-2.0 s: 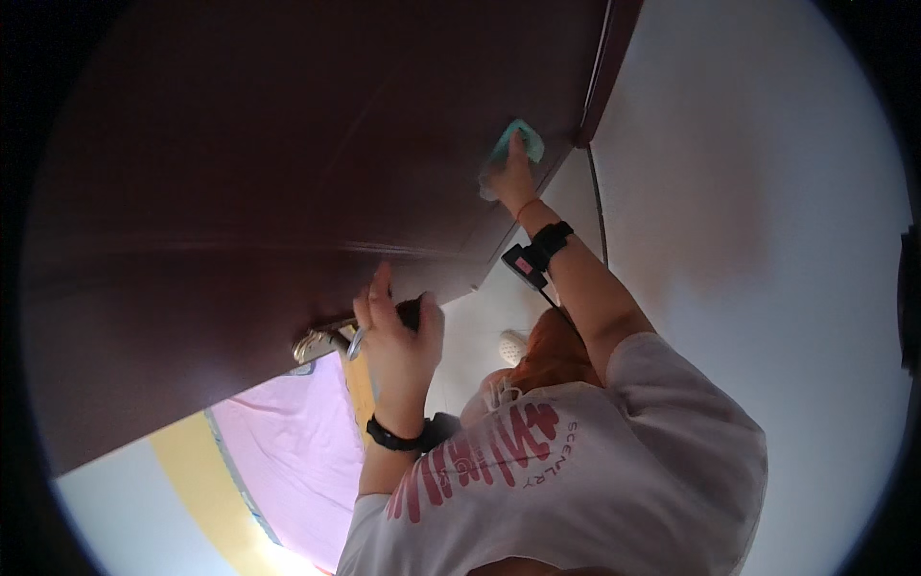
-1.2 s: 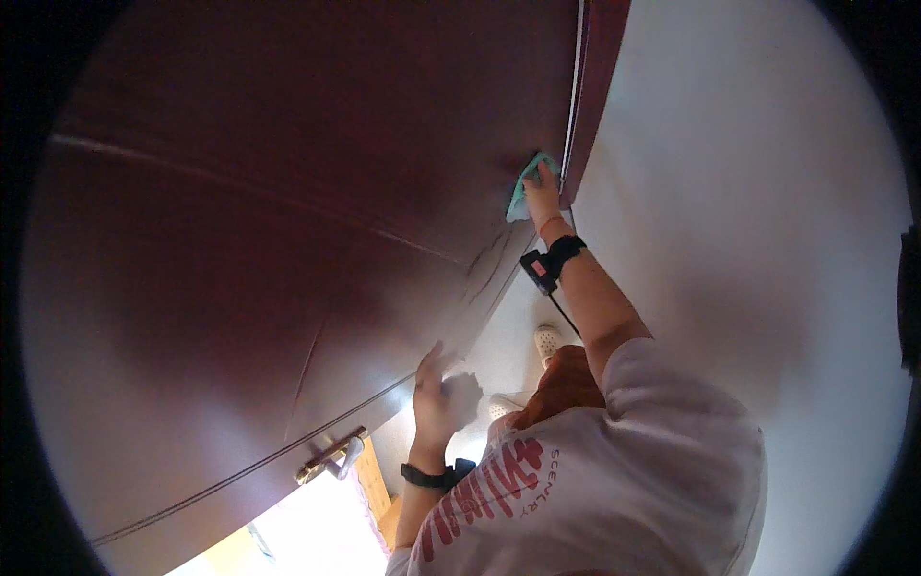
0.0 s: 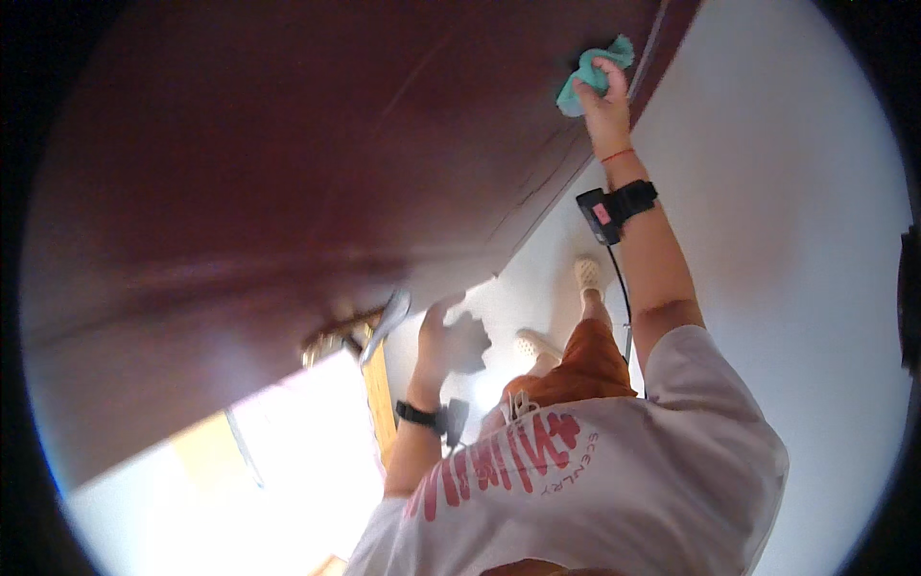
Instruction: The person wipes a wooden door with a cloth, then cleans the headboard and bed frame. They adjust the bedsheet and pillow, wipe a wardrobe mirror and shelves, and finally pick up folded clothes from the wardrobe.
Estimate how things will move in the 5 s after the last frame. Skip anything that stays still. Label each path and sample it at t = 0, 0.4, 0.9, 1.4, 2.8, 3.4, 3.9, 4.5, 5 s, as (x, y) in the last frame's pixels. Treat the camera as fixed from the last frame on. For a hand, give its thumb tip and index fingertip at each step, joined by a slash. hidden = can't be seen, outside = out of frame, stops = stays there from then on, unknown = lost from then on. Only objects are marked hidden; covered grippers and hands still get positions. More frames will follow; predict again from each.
green cleaning cloth: (590, 73) (512, 182) (474, 229) (499, 241) (530, 302) (499, 360) (526, 339) (533, 293) (553, 248)
dark brown cloth: (466, 343) (460, 344) (408, 343) (430, 346) (428, 335) (403, 386) (436, 419) (442, 416) (430, 437)
dark red wooden door: (331, 151) (331, 151) (445, 124) (517, 147) (530, 207) (441, 264) (434, 232) (427, 238) (417, 231)
left hand: (467, 317)/(463, 299) (438, 318)/(412, 308) (390, 324)/(377, 287) (436, 310)/(432, 264) (429, 271)/(400, 244) (391, 340)/(363, 319) (430, 375)/(393, 354) (433, 374)/(385, 360) (409, 406)/(365, 396)
right hand: (574, 80)/(589, 62) (516, 189)/(526, 154) (441, 259)/(426, 245) (498, 254)/(497, 229) (534, 300)/(530, 290) (508, 342)/(506, 341) (535, 322)/(541, 312) (521, 292)/(530, 273) (536, 256)/(540, 239)

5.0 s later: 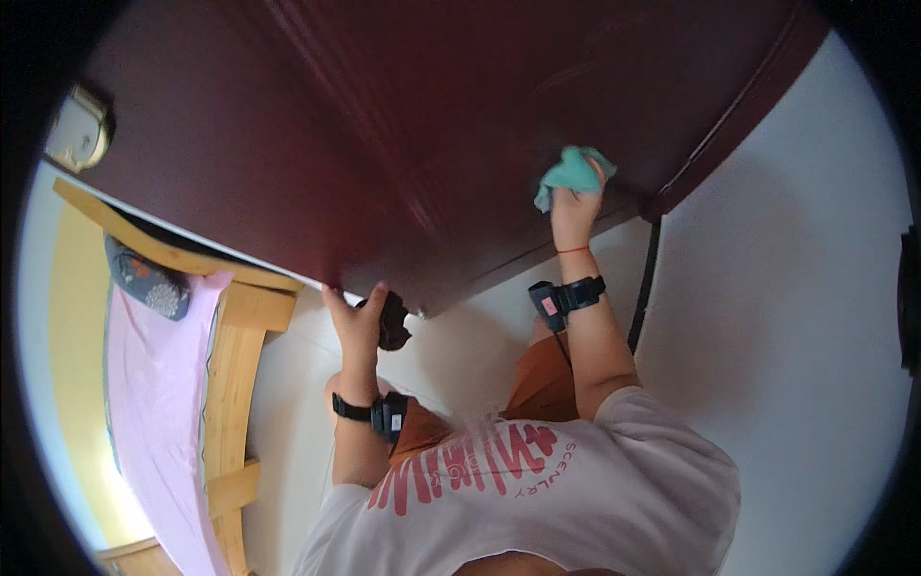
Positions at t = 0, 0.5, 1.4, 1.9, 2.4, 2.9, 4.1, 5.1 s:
green cleaning cloth: (573, 173) (609, 150) (609, 187) (504, 227) (642, 206) (561, 260) (599, 244) (577, 243)
dark brown cloth: (391, 321) (385, 317) (380, 308) (368, 327) (357, 348) (363, 332) (373, 340) (424, 338)
dark red wooden door: (446, 130) (439, 121) (414, 134) (382, 168) (365, 189) (410, 144) (411, 176) (505, 195)
left hand: (378, 286)/(336, 266) (370, 283)/(328, 271) (360, 279)/(319, 270) (343, 296)/(299, 285) (334, 320)/(287, 302) (338, 302)/(302, 288) (352, 310)/(314, 293) (404, 302)/(359, 281)
right hand: (553, 173)/(563, 158) (586, 148)/(605, 135) (626, 165)/(622, 163) (496, 223)/(519, 207) (662, 187)/(651, 191) (565, 257)/(581, 239) (626, 209)/(629, 211) (589, 218)/(607, 206)

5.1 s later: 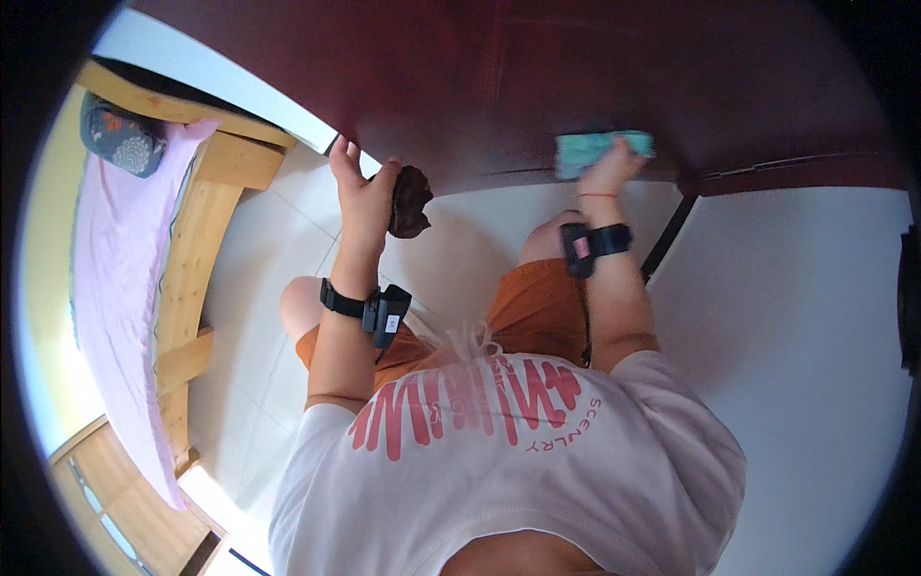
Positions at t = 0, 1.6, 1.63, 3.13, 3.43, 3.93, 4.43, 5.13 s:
green cleaning cloth: (593, 151) (592, 180) (600, 180) (560, 98) (616, 80) outside outside (675, 62)
dark brown cloth: (409, 202) (473, 178) (484, 175) hidden (447, 273) (523, 274) (521, 261) (548, 246)
dark red wooden door: (532, 79) (644, 65) (662, 64) (348, 21) (340, 19) (330, 75) stops
left hand: (396, 159)/(351, 129) (491, 129)/(459, 98) (498, 129)/(467, 97) (410, 269)/(416, 249) (460, 245)/(469, 228) (534, 257)/(545, 240) (539, 246)/(550, 228) (551, 210)/(564, 210)
right hand: (615, 133)/(636, 129) (596, 167)/(588, 160) (599, 167)/(591, 161) (570, 96)/(564, 80) (632, 75)/(629, 68) outside (691, 17)/outside (684, 55)/(692, 38)

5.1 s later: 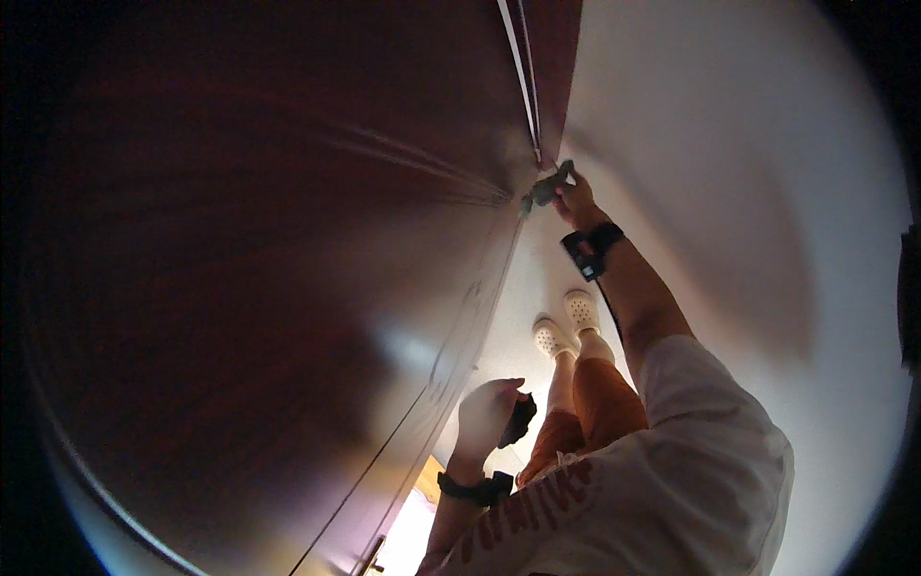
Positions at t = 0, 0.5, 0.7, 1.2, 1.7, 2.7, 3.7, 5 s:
green cleaning cloth: (545, 189) (533, 113) (575, 106) (550, 127) (468, 235) (492, 352) (472, 366) (492, 440)
dark brown cloth: (520, 418) (508, 431) (520, 434) (506, 447) (500, 457) (467, 431) (443, 414) (499, 470)
dark red wooden door: (288, 259) (288, 259) (288, 259) (288, 259) (288, 259) (384, 285) (344, 424) outside
left hand: (510, 393)/(519, 386) (506, 401)/(514, 392) (516, 402)/(523, 395) (499, 418)/(505, 408) (499, 435)/(497, 423) (445, 409)/(422, 397) (429, 393)/(400, 373) (485, 451)/(460, 438)
right hand: (550, 177)/(549, 152) (524, 113)/(526, 101) (564, 107)/(562, 96) (560, 120)/(550, 104) (476, 245)/(463, 216) (457, 340)/(451, 316) (425, 362)/(424, 321) (488, 441)/(466, 437)

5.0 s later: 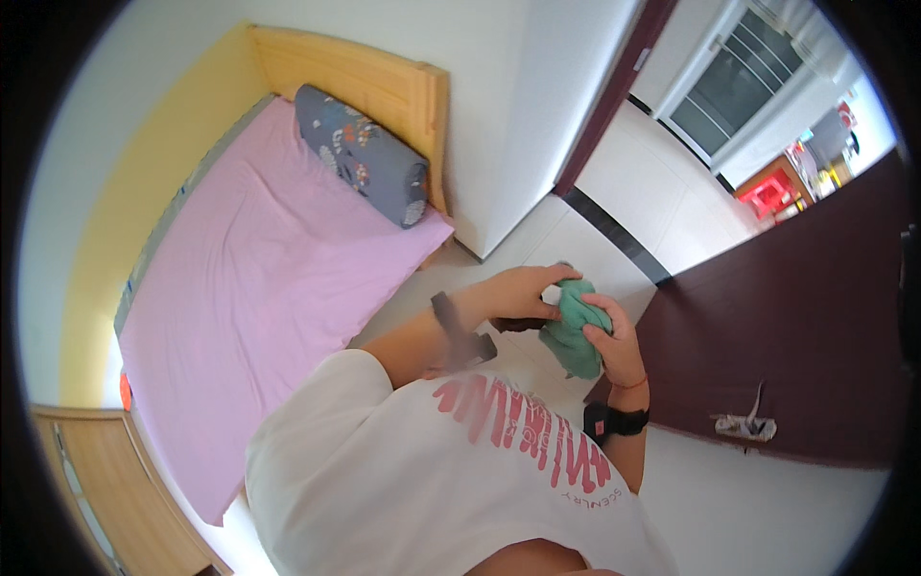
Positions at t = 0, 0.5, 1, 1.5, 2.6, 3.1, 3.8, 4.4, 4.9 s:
green cleaning cloth: (576, 327) (468, 247) (491, 116) (506, 128) (387, 52) (424, 89) (509, 183) (536, 223) (538, 283)
dark brown cloth: (515, 321) (474, 313) (390, 266) (416, 270) (383, 309) (388, 309) (461, 297) (464, 292) (466, 288)
left hand: (558, 314)/(569, 285) (500, 264)/(501, 257) (366, 254)/(386, 240) (392, 254)/(406, 245) (362, 299)/(367, 294) (365, 291)/(375, 292) (458, 248)/(443, 251) (479, 245)/(459, 259) (461, 238)/(465, 257)
right hand: (587, 326)/(587, 299) (510, 225)/(482, 237) (494, 143)/(493, 125) (504, 141)/(497, 127) (384, 65)/(381, 59) (430, 92)/(430, 93) (523, 199)/(521, 198) (547, 242)/(542, 240) (475, 264)/(504, 246)

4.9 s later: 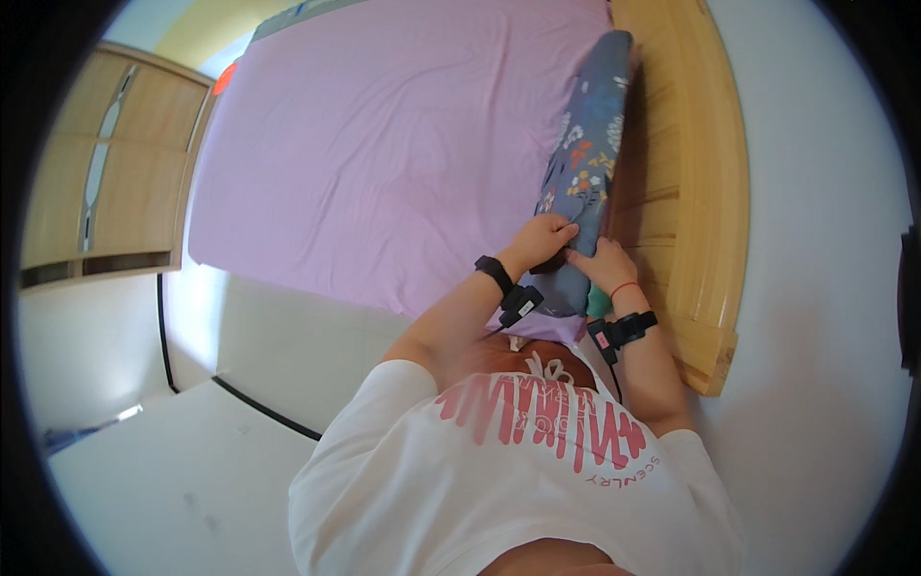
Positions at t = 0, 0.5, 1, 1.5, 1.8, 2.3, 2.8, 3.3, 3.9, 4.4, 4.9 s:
green cleaning cloth: (597, 302) (636, 278) (609, 263) (711, 237) (775, 204) (740, 291) (741, 382) (694, 348) (736, 257) (743, 197) (733, 178)
dark brown cloth: (548, 264) (508, 303) (463, 254) (502, 249) (544, 276) (570, 246) (620, 264) (616, 257) (607, 279) (588, 273) (581, 270)
gray floral pillow: (583, 166) (614, 189) (583, 107) (569, 129) stops
left hand: (574, 228)/(564, 238) (533, 254)/(539, 291) (471, 205)/(461, 211) (512, 210)/(510, 210) (561, 233)/(559, 241) (582, 208)/(587, 220) (629, 227)/(637, 244) (616, 237)/(627, 245) (608, 265)/(616, 258) (585, 265)/(594, 256) (581, 261)/(589, 253)
right hand: (569, 255)/(595, 250) (628, 219)/(625, 208) (592, 212)/(593, 205) (713, 211)/(722, 200) (761, 209)/(760, 189) (726, 299)/(726, 291) (719, 389)/(722, 374) (678, 357)/(679, 351) (733, 255)/(734, 252) (739, 222)/(740, 218) (720, 207)/(718, 196)

